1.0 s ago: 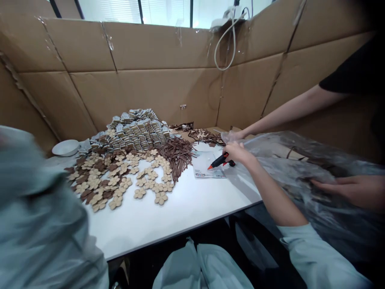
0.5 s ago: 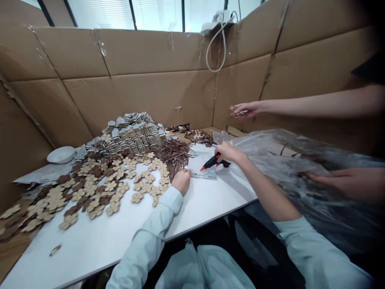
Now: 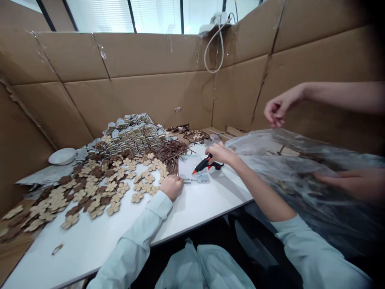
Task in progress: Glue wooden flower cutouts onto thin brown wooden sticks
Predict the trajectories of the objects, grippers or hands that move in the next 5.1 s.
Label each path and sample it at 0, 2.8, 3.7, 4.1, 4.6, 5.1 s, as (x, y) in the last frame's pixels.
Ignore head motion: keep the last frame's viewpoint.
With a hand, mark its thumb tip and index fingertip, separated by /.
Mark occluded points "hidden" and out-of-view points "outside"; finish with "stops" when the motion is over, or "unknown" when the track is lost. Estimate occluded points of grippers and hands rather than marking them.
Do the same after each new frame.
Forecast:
white printed paper sheet: (194, 170) (186, 175) stops
left hand: (181, 183)/(180, 185) (106, 267)/(125, 278) (166, 175)/(160, 173) (165, 175)/(159, 172) (166, 173)/(163, 166) (178, 162)/(179, 160)
right hand: (210, 162)/(207, 157) (220, 169)/(220, 173) (179, 150)/(193, 157) (177, 130)/(175, 122) (164, 140)/(160, 146) (170, 142)/(164, 139)

